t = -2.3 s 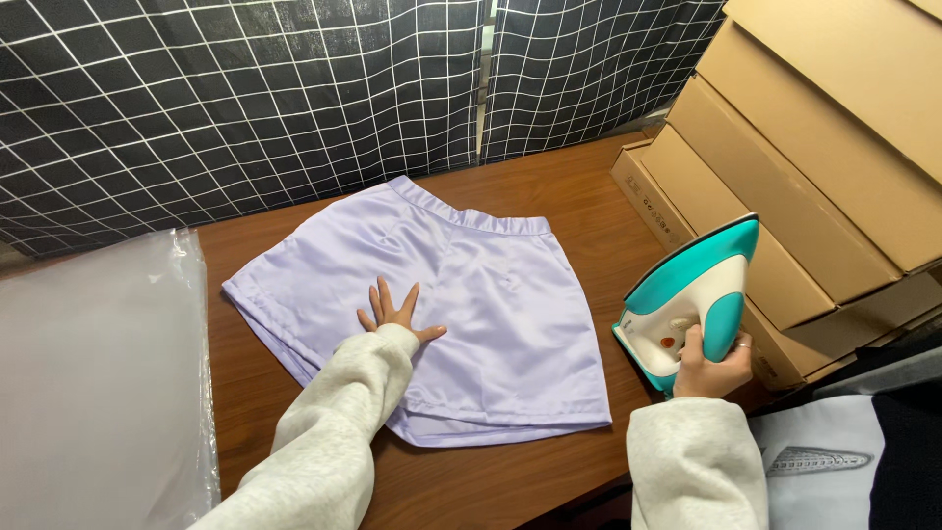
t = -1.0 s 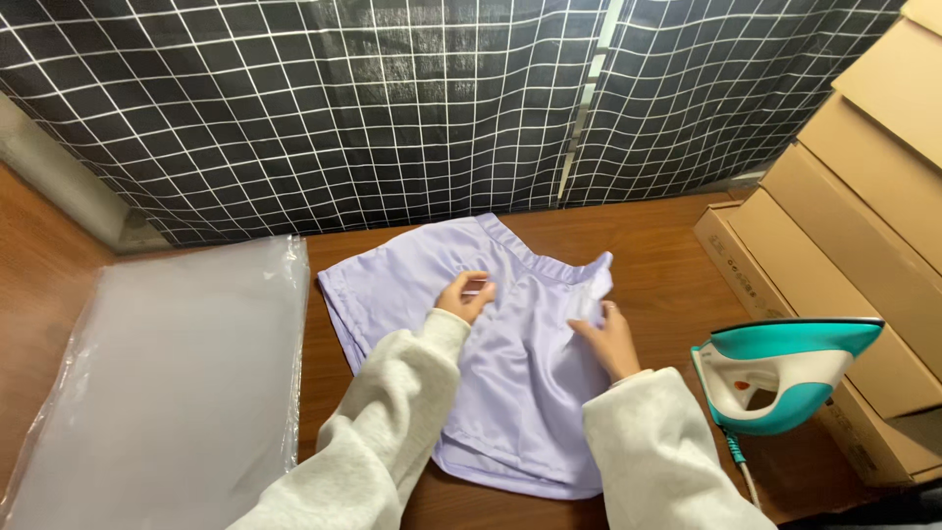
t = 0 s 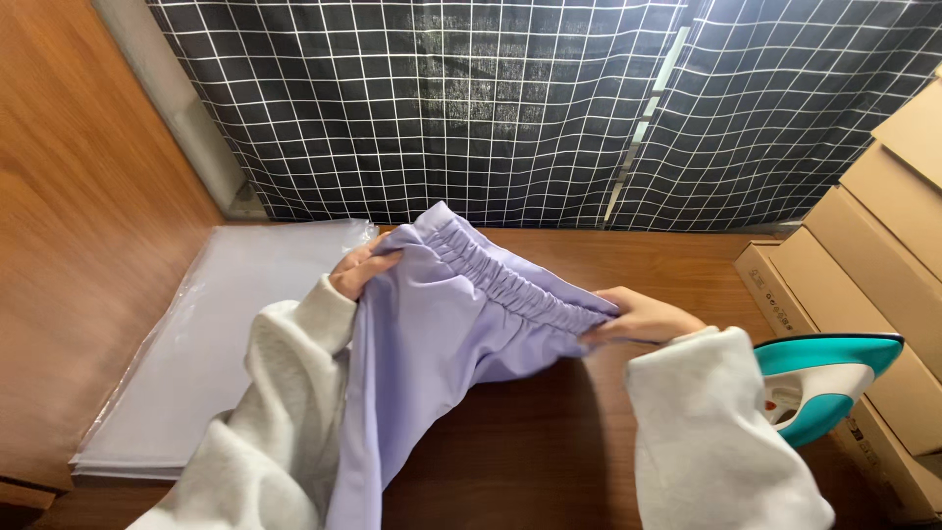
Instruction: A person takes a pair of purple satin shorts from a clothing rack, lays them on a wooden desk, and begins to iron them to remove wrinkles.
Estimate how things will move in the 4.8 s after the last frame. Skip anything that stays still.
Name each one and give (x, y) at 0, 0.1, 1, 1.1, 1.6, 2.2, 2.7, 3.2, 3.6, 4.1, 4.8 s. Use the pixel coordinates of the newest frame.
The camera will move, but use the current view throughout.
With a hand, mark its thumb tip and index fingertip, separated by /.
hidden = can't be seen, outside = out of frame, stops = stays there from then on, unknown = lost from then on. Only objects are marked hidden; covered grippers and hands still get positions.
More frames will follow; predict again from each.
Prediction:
purple satin shorts: (449, 331) (461, 345) (512, 380) stops
teal and white iron: (817, 383) (817, 383) (817, 383) (817, 383) (817, 383) (798, 386) (672, 310) (541, 308) (546, 314) (546, 302) (564, 309)
left hand: (401, 261)/(417, 237) (380, 264)/(401, 242) (480, 341)/(470, 316) (495, 358)/(485, 328) (508, 352)/(493, 321) (529, 362)/(513, 338) (520, 332)/(513, 316) (509, 300)/(511, 284) (516, 306)/(515, 288) stops
right hand: (566, 354)/(562, 339) (603, 340)/(593, 324) (546, 368)/(558, 335) (541, 364)/(557, 336) (654, 365)/(661, 343) (776, 405)/(805, 426) (694, 302)/(690, 302) (537, 275)/(543, 289) (541, 282)/(549, 303) (545, 268)/(550, 289) (550, 276)/(568, 301)

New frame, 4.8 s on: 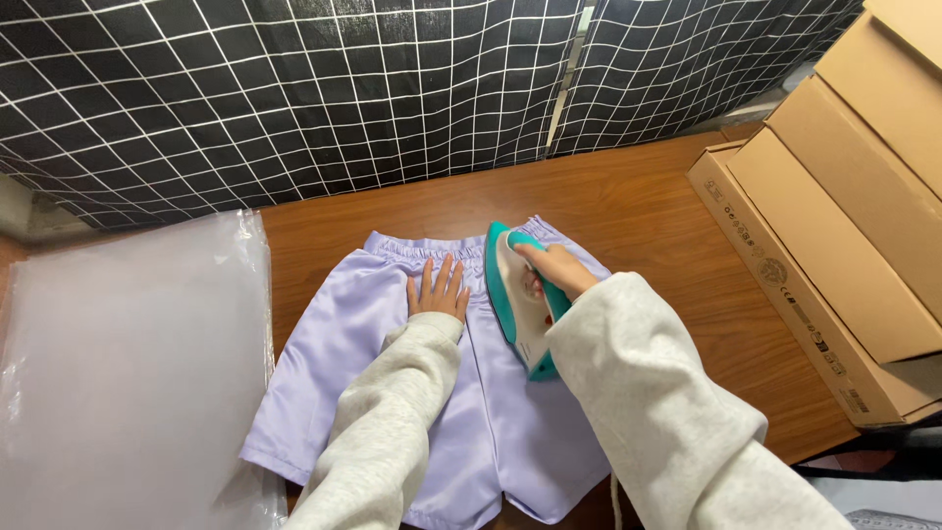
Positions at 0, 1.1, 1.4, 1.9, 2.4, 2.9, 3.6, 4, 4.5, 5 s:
teal and white iron: (524, 297) (519, 356) (540, 337) (564, 346) (536, 317) (539, 289) (555, 294) (559, 301) (595, 314) (549, 322)
left hand: (465, 291)/(459, 265) (456, 275)/(454, 256) (463, 284)/(453, 255) (468, 284)/(452, 257) (495, 299)/(491, 275) (494, 299)/(490, 275) (492, 297)/(490, 273) (493, 298)/(490, 273) (493, 291)/(491, 267) (458, 284)/(459, 264)
right hand: (500, 258)/(524, 276) (494, 312)/(514, 328) (526, 295)/(543, 316) (547, 296)/(561, 321) (536, 261)/(535, 279) (562, 227)/(548, 247) (584, 238)/(567, 255) (592, 242)/(571, 258) (636, 257)/(614, 271) (544, 266)/(537, 289)

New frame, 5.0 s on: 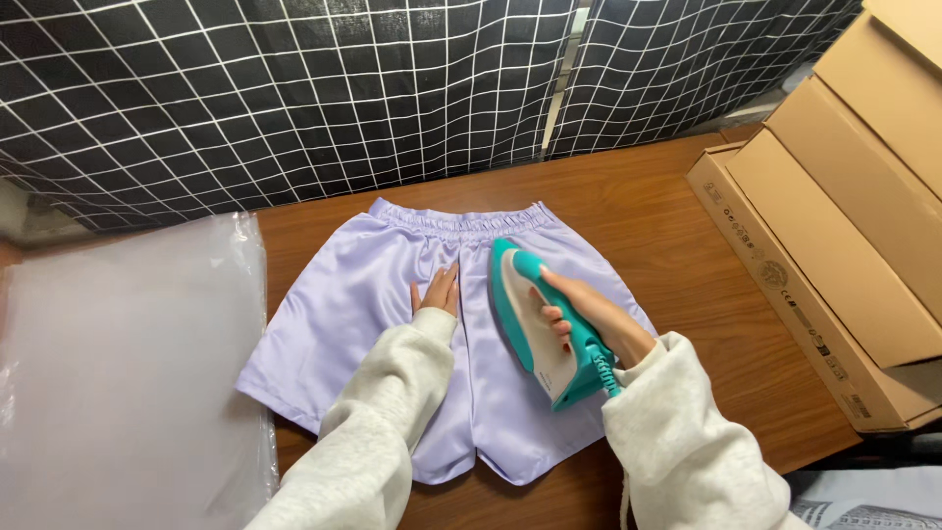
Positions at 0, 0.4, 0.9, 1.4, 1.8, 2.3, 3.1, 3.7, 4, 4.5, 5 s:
teal and white iron: (545, 324) (523, 326) (550, 362) (551, 368) (559, 387) (557, 393) (568, 451) (558, 424) (543, 424) (585, 405) (582, 400)
left hand: (455, 285)/(456, 266) (440, 270)/(447, 262) (450, 273)/(455, 264) (465, 293)/(457, 269) (476, 311)/(458, 272) (477, 310)/(458, 272) (477, 311)/(457, 271) (474, 339)/(470, 319) (472, 342)/(468, 316) (470, 344)/(467, 319) (503, 329)/(495, 307)
right hand: (540, 267)/(533, 291) (512, 275)/(529, 265) (544, 319)/(539, 302) (537, 335)/(538, 320) (548, 377)/(533, 346) (551, 386)/(531, 357) (603, 462)/(557, 437) (546, 372)/(543, 353) (535, 393)/(521, 346) (586, 358)/(589, 320) (561, 364)/(562, 320)

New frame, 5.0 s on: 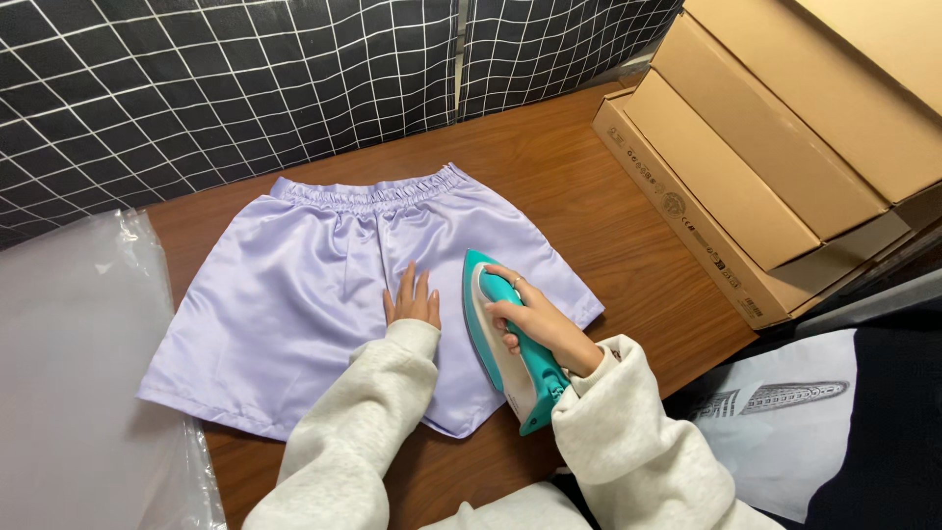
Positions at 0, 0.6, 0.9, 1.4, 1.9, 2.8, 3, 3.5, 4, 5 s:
teal and white iron: (511, 339) (563, 331) (593, 321) (473, 317) (466, 311) (465, 288) (463, 280) (491, 280) (489, 290) (565, 311)
left hand: (436, 292)/(426, 272) (448, 307)/(424, 279) (445, 306)/(424, 280) (407, 280)/(403, 262) (415, 283)/(399, 265) (418, 254)/(414, 232) (418, 258)/(410, 235) (429, 261)/(410, 237) stops
right hand: (486, 308)/(484, 268) (551, 292)/(556, 262) (582, 276)/(593, 251) (453, 288)/(444, 255) (448, 275)/(443, 249) (444, 253)/(447, 228) (441, 240)/(445, 222) (494, 222)/(508, 214) (507, 228)/(523, 229) (580, 253)/(593, 247)

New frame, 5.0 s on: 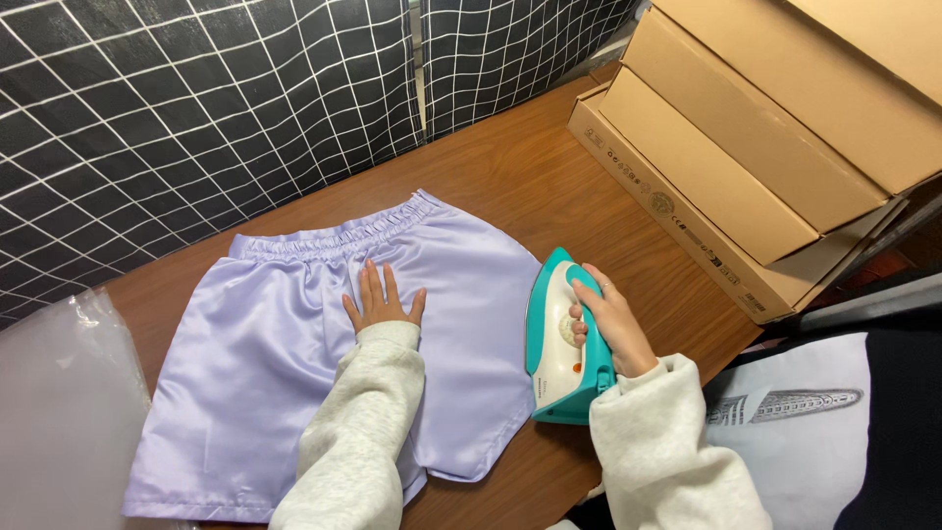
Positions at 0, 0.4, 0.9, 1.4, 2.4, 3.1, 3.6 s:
teal and white iron: (565, 342) (605, 338) (414, 314) (306, 391) (420, 334) (381, 318) (326, 334)
left hand: (422, 293)/(387, 269) (402, 272)/(390, 263) (447, 277)/(426, 290) (333, 371)/(313, 357) (441, 305)/(427, 309) (387, 281)/(374, 288) (317, 294)/(314, 305)
right hand: (573, 281)/(585, 268) (571, 281)/(595, 263) (422, 260)/(406, 238) (366, 310)/(362, 277) (453, 297)/(458, 276) (427, 310)/(436, 280) (430, 309)/(438, 281)

